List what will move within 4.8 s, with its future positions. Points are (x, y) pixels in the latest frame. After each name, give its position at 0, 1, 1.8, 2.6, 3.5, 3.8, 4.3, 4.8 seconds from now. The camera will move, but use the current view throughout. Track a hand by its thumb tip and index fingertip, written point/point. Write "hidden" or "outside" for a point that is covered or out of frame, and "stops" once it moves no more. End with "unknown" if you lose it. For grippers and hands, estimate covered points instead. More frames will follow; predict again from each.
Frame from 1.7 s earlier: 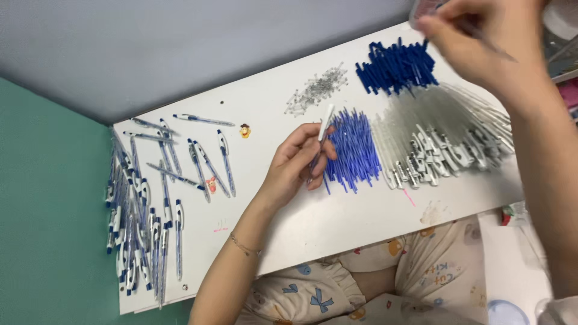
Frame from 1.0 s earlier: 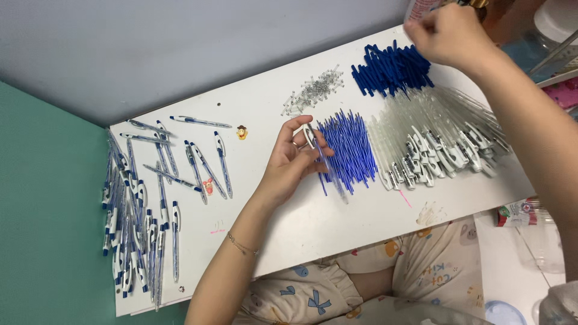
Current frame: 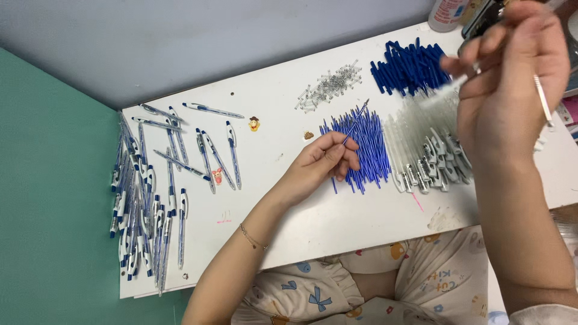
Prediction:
thin metal rod tool: (541, 95) (364, 70) hidden (491, 121) (390, 126) (390, 126) (426, 109) (401, 128)
clear pen with white clip: (483, 61) (346, 61) (376, 61) hidden hidden hidden hidden hidden
clear pen with white clip: (233, 154) (233, 154) (233, 154) (259, 125) (319, 127) (326, 130) (326, 132) (346, 150)
blue ink refill: (352, 129) (331, 160) hidden hidden hidden hidden hidden hidden
left hand: (342, 147)/(356, 150) (332, 156)/(326, 173) (270, 129)/(255, 125) (261, 128)/(253, 131) (318, 134)/(326, 107) (326, 140)/(333, 115) (327, 141)/(334, 119) (343, 159)/(355, 139)
right hand: (534, 20)/(511, 21) (329, 74)/(330, 74) (379, 71)/(391, 82) (463, 111)/(472, 107) (337, 122)/(335, 120) (335, 122)/(334, 122) (391, 94)/(368, 98) (362, 112)/(357, 114)

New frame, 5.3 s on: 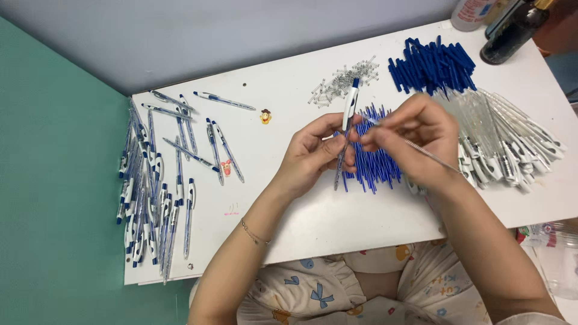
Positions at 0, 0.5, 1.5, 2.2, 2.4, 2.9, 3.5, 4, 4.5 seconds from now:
thin metal rod tool: (414, 146) (418, 136) (417, 138) (414, 142) (414, 145) (436, 131) (438, 125) (520, 95) (443, 52)
clear pen with white clip: (346, 134) (348, 135) (350, 135) (351, 134) (351, 133) (363, 145) (362, 146) (357, 141) (347, 157)
dark blue plunger stick: hidden hidden hidden hidden hidden hidden (396, 108) (473, 53) hidden
left hand: (344, 137)/(358, 119) (346, 139)/(359, 121) (350, 139)/(360, 122) (350, 138)/(359, 122) (350, 139)/(358, 121) (359, 151)/(373, 137) (356, 149)/(379, 142) (355, 144)/(365, 128) (344, 134)/(352, 117)
right hand: (372, 131)/(382, 125) (378, 125)/(378, 128) (371, 122)/(374, 128) (371, 128)/(376, 130) (371, 125)/(375, 130) (413, 96)/(388, 90) (413, 83)/(401, 95) (507, 22)/(502, 39) (437, 49)/(466, 50)

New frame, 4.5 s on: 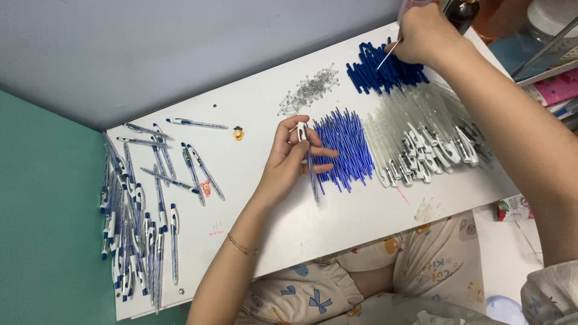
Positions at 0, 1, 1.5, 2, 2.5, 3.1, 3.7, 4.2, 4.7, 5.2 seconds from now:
thin metal rod tool: (391, 51) (441, 47) (471, 29) (366, 87) (384, 95) (403, 105) (385, 132) (378, 130) (325, 130) (319, 137)
clear pen with white clip: (309, 161) (370, 58) (387, 35) (340, 62) (320, 68) (381, 93) hidden hidden hidden hidden
clear pen with white clip: (197, 124) (197, 124) (197, 124) (197, 124) (197, 124) (187, 122) (204, 119) (196, 125) (204, 127) (226, 160)
clear pen with white clip: (193, 173) (193, 173) (193, 173) (193, 173) (193, 173) (193, 173) hidden hidden (191, 185) (237, 211)
left hand: (305, 140)/(310, 123) (325, 150)/(329, 134) (316, 144)/(328, 152) (311, 150)/(309, 170) (307, 162)/(304, 180) (231, 120)/(217, 105) (224, 132)/(207, 133) (214, 123)/(189, 133) (208, 137)/(204, 124) (214, 166)/(179, 168)
right hand: (385, 49)/(410, 47) outside/(384, 25) outside (312, 84)/(318, 92) (310, 85)/(332, 84) (373, 104)/(369, 101) (375, 141)/(381, 121) (353, 133)/(362, 111) (293, 141)/(294, 122) (292, 145)/(291, 133)

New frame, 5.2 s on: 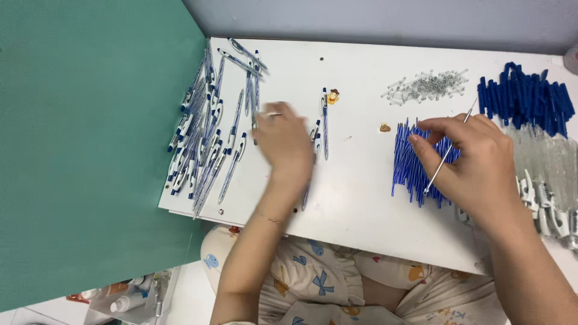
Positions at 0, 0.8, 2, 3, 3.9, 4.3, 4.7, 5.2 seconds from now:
thin metal rod tool: (451, 145) (440, 152) (505, 128) (481, 166) (467, 174) (503, 169) (526, 165) outside
clear pen with white clip: (264, 114) (285, 119) (389, 112) (401, 135) (403, 136) (402, 135) (378, 115) (371, 112)
dark blue plunger stick: hidden hidden hidden hidden hidden hidden (471, 119) outside
left hand: (303, 120)/(272, 106) (276, 141)/(274, 120) (406, 115)/(410, 107) (419, 141)/(403, 133) (419, 140)/(403, 137) (416, 143)/(403, 132) (399, 121)/(388, 113) (377, 105)/(382, 113)
right hand: (414, 139)/(418, 127) (413, 138)/(415, 132) (482, 120)/(450, 119) (440, 140)/(448, 142) (433, 139)/(441, 147) (478, 117)/(466, 106) (506, 100)/(479, 124) outside

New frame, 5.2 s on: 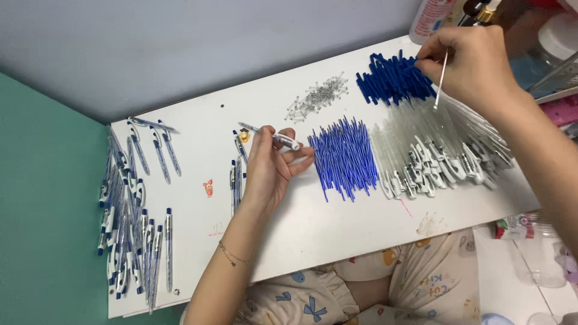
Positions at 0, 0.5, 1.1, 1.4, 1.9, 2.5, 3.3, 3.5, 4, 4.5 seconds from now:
thin metal rod tool: (443, 70) (420, 64) (372, 128) (500, 76) (371, 111) (311, 101) (481, 122) (480, 123) (498, 128) (369, 115)
clear pen with white clip: (271, 135) (282, 133) (350, 117) (422, 60) (358, 79) (308, 82) hidden hidden hidden hidden
clear pen with white clip: (241, 152) (241, 152) (241, 152) (241, 152) (241, 152) (241, 152) (247, 147) (253, 146) (306, 113) (267, 118)
dark blue plunger stick: (417, 65) (403, 70) hidden hidden hidden hidden hidden hidden hidden hidden
blue ink refill: hidden hidden hidden (337, 145) (321, 155) hidden hidden hidden hidden hidden
left hand: (268, 130)/(276, 134) (283, 130)/(296, 130) (329, 157)/(345, 148) (329, 158)/(347, 163) (324, 162)/(317, 180) (322, 164)/(306, 182) (252, 162)/(246, 166) (256, 158)/(250, 167) (297, 135)/(292, 127) (280, 136)/(293, 117)
right hand: (423, 59)/(422, 59) (403, 68)/(417, 68) (345, 113)/(339, 114) (470, 9)/(456, 14) (331, 93)/(335, 100) (303, 100)/(316, 94) (463, 115)/(472, 112) (462, 115)/(468, 122) (477, 85)/(458, 81) (320, 121)/(315, 119)

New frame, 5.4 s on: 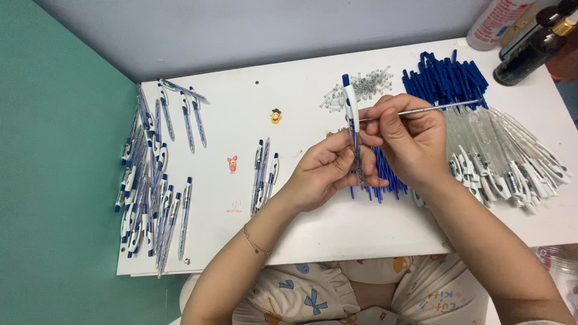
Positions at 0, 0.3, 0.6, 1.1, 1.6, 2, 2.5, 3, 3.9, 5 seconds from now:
thin metal rod tool: (422, 110) (425, 112) (426, 114) (422, 116) (412, 114) (441, 140) (552, 102) (519, 142) (455, 219) (462, 156)
clear pen with white clip: (354, 131) (358, 134) (359, 135) (361, 139) (359, 138) (375, 147) (386, 157) (382, 166) (389, 154) (437, 129)
dark blue plunger stick: hidden hidden hidden hidden hidden (396, 106) (486, 71) (464, 73) hidden hidden
left hand: (355, 148)/(380, 138) (357, 152)/(383, 143) (358, 154)/(385, 143) (362, 159)/(385, 156) (362, 159)/(384, 152) (363, 166)/(391, 156) (366, 166)/(385, 166) (373, 166)/(382, 167) (352, 138)/(360, 136) (380, 168)/(382, 165)
right hand: (386, 106)/(368, 117) (393, 109)/(377, 119) (396, 110)/(380, 122) (392, 114)/(376, 125) (387, 109)/(373, 121) (407, 101)/(383, 102) (521, 39)/(502, 50) (461, 73)/(476, 73) (404, 183)/(407, 161) (400, 123)/(400, 127)

